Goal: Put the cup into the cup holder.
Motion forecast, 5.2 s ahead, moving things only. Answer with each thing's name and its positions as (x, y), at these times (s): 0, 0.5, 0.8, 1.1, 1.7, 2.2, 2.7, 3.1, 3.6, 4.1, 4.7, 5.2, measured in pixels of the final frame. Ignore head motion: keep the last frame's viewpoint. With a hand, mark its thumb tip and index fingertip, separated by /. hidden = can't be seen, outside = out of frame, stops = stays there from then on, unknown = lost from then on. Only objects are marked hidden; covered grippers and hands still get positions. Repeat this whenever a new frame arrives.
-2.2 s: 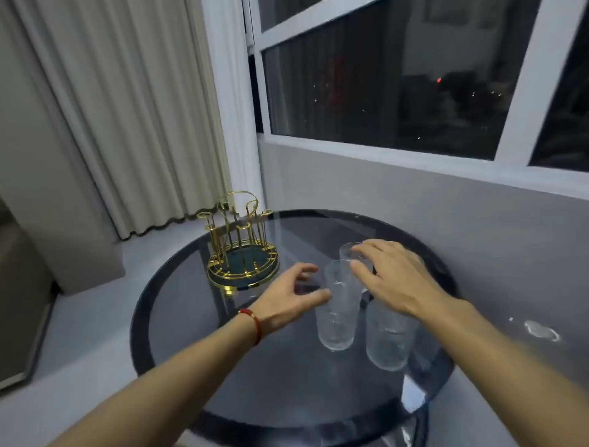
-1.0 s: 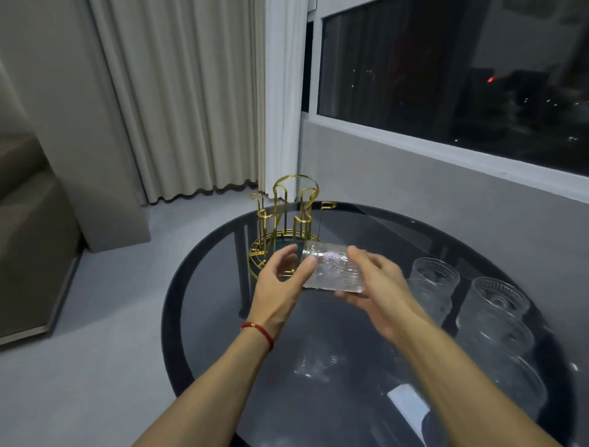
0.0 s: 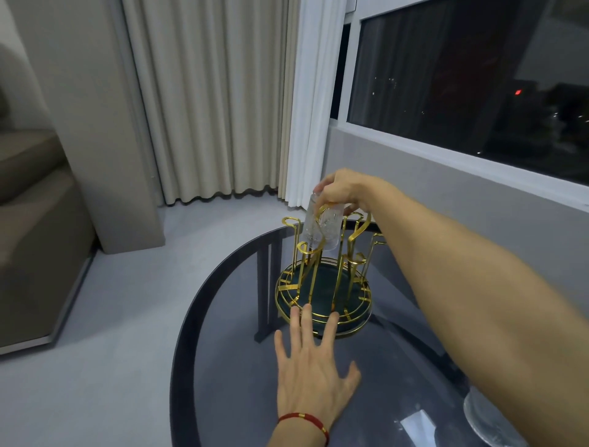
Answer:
clear textured glass cup: outside outside outside outside outside outside (437, 295) (403, 191) (357, 217) (352, 232) stops
left hand: (355, 361)/(335, 309) (353, 359)/(333, 310) (353, 359)/(333, 310) (453, 413)/(437, 365) outside outside/(527, 392) (370, 342)/(347, 310) (359, 358)/(338, 306) (360, 357)/(339, 305) (356, 357)/(339, 308) (354, 359)/(339, 312) (535, 442)/(480, 340)
right hand: (314, 213)/(314, 198) (316, 191)/(317, 192) (387, 223)/(373, 215) outside/(513, 422) outside outside/(568, 445) (460, 272)/(468, 258) (408, 166)/(428, 160) (350, 202)/(353, 185) (345, 206)/(341, 215) (429, 251)/(409, 238) outside/(586, 406)

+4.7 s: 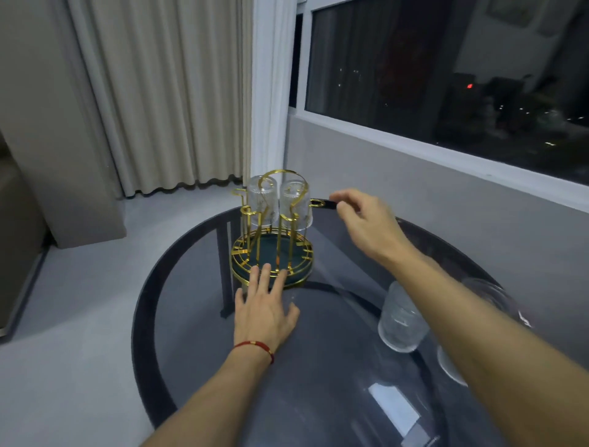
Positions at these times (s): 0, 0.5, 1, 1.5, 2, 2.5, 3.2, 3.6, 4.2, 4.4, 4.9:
clear textured glass cup: (403, 320) (403, 320) (376, 321) (320, 291) (326, 273) (238, 167) (235, 177) (236, 195) (235, 210) stops
left hand: (294, 300)/(282, 265) (415, 332)/(383, 269) (403, 337)/(373, 278) (337, 292)/(308, 261) (281, 299)/(284, 271) (289, 305)/(280, 264) (288, 304)/(276, 265) (287, 303)/(276, 266) (288, 303)/(276, 266) (288, 304)/(277, 267) (385, 342)/(387, 297)
right hand: (341, 202)/(330, 195) (453, 317)/(435, 294) (430, 326)/(408, 310) (343, 284)/(322, 285) (329, 266)/(346, 246) (226, 165)/(249, 126) (221, 167)/(238, 138) (220, 188)/(232, 160) (232, 200)/(232, 188) (259, 233)/(253, 205) (459, 320)/(496, 284)

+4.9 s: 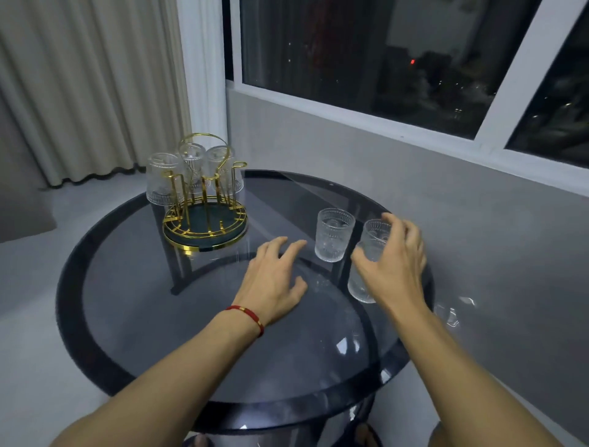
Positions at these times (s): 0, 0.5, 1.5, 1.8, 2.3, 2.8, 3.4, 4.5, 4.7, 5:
clear textured glass cup: (369, 272) (356, 278) (263, 216) (262, 166) (238, 170) (237, 183) stops
clear textured glass cup: (376, 236) (376, 236) (376, 236) (376, 236) (376, 236) (376, 236) (376, 236) (309, 235) (271, 244) (243, 230)
left hand: (300, 278)/(301, 241) (340, 303)/(332, 248) (219, 235)/(212, 223) (223, 256)/(209, 227) (222, 260)/(211, 229) (223, 258)/(213, 230) (248, 259)/(247, 230) (312, 255)/(286, 217) (279, 243)/(251, 216) (232, 220)/(215, 207)
right hand: (355, 250)/(384, 219) (342, 278)/(364, 248) (268, 207)/(283, 200) (259, 154)/(289, 144) (223, 164)/(250, 140) (227, 183)/(253, 154) (301, 257)/(296, 231) (293, 267)/(311, 216) (256, 269)/(272, 219) (251, 225)/(254, 217)

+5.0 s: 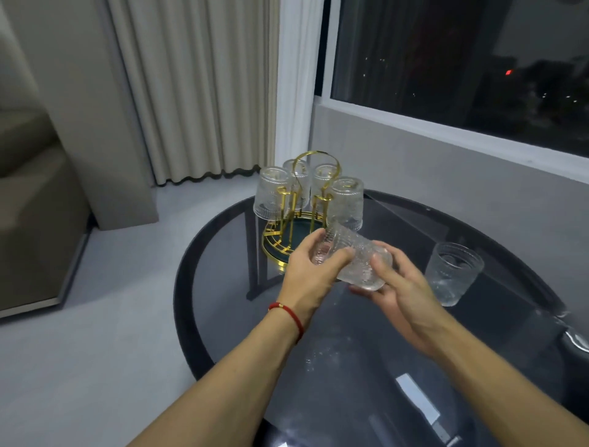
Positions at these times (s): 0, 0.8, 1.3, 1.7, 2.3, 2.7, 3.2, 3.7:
clear textured glass cup: (355, 257) (288, 193) (284, 212) stops
clear textured glass cup: (452, 274) (452, 274) (452, 274) (452, 274) (426, 276) (372, 281) (362, 207) (321, 208)
left hand: (353, 248)/(326, 228) (323, 289)/(306, 255) (323, 293)/(308, 269) (327, 294)/(315, 269) (369, 303)/(359, 269) (376, 275)/(350, 248) (319, 277)/(310, 253) (317, 284)/(306, 252)
right hand: (371, 255)/(366, 244) (278, 187)/(293, 157) (280, 198)/(291, 180) (452, 273)/(475, 236) (405, 289)/(434, 262) (364, 300)/(371, 255) (356, 204)/(382, 171) (309, 196)/(319, 176)

